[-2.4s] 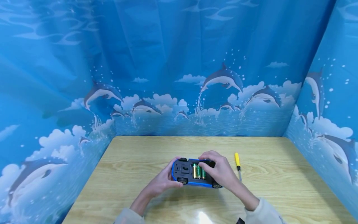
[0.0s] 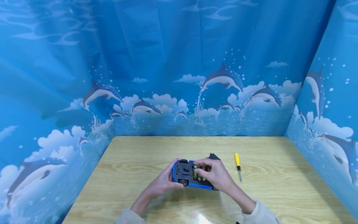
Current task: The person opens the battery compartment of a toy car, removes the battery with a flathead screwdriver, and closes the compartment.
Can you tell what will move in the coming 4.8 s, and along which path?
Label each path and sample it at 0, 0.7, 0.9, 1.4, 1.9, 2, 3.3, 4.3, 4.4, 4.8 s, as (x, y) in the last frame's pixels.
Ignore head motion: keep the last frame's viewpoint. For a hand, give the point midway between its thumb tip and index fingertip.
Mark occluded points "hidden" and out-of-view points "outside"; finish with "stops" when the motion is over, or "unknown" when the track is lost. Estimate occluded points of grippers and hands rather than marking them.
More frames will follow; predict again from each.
blue toy car: (198, 174) (196, 172) (194, 172) (192, 169) stops
green and gold AA battery: (195, 172) (197, 168) (201, 165) (219, 160) (234, 164) (235, 165) (237, 183) (234, 191) stops
green and gold AA battery: (200, 177) (198, 174) (196, 170) (192, 168) stops
green and gold AA battery: (204, 179) (202, 175) (201, 173) (197, 168) stops
left hand: (182, 172) (180, 170) (178, 170) (174, 169) stops
right hand: (193, 168) (195, 164) (200, 160) (218, 154) (233, 160) (235, 161) (236, 179) (233, 188) stops

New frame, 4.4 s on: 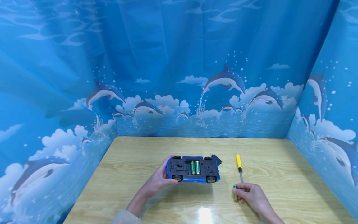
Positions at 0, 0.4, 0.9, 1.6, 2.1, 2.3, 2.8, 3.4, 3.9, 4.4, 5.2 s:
right hand: (234, 190) (233, 191) (233, 192) (234, 190) (238, 184) (236, 176) (219, 169) (200, 172) (198, 174) stops

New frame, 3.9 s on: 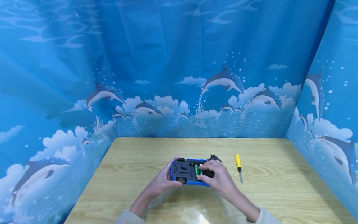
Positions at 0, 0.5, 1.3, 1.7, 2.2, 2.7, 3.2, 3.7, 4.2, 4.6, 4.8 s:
green and gold AA battery: (197, 170) (197, 171) (197, 170) (197, 173) (198, 174) (198, 174) (199, 170) (200, 170) (202, 171) (206, 165) (213, 161)
green and gold AA battery: (201, 171) (201, 172) (201, 172) (202, 173) (202, 175) (202, 175) (204, 177) (205, 178) (206, 180) (204, 175) (203, 173)
right hand: (198, 174) (198, 174) (197, 173) (196, 175) (195, 175) (195, 176) (198, 167) (199, 168) (200, 169) (206, 163) (212, 159)

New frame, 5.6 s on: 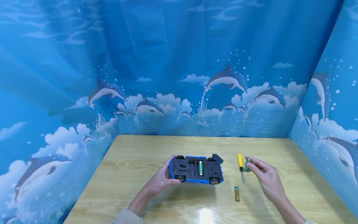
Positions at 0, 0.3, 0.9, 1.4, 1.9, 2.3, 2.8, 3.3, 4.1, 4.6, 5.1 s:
green and gold AA battery: (247, 165) (251, 170) (250, 182) (247, 189) (246, 192) stops
right hand: (247, 160) (253, 164) (250, 177) (247, 185) (245, 188) (244, 190) (245, 189) (247, 184) (232, 165) (215, 162) (206, 165)

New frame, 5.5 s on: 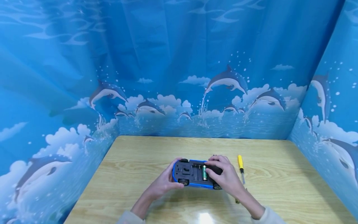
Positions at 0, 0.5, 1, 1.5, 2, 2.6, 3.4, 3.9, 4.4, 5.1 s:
green and gold AA battery: (205, 172) (205, 173) (206, 174) (206, 174) (206, 174) (206, 175) (238, 166) (255, 171) (262, 177) (259, 187)
right hand: (205, 167) (204, 169) (205, 170) (204, 169) (204, 170) (204, 174) (238, 163) (255, 165) (262, 172) (258, 181)

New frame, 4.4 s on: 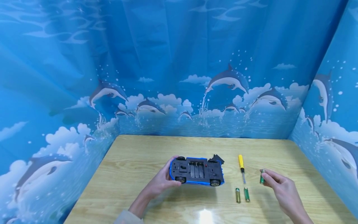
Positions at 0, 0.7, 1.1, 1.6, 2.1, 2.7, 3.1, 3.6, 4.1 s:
blue toy car: (197, 171) (197, 171) (197, 171) (197, 171) (197, 171) (196, 171) (196, 171) (192, 169) (189, 168)
green and gold AA battery: (262, 177) (259, 187) (258, 191) (256, 193) stops
right hand: (262, 171) (258, 181) (257, 186) (255, 189) (254, 191) (254, 190) (257, 183) (247, 168) (228, 158)

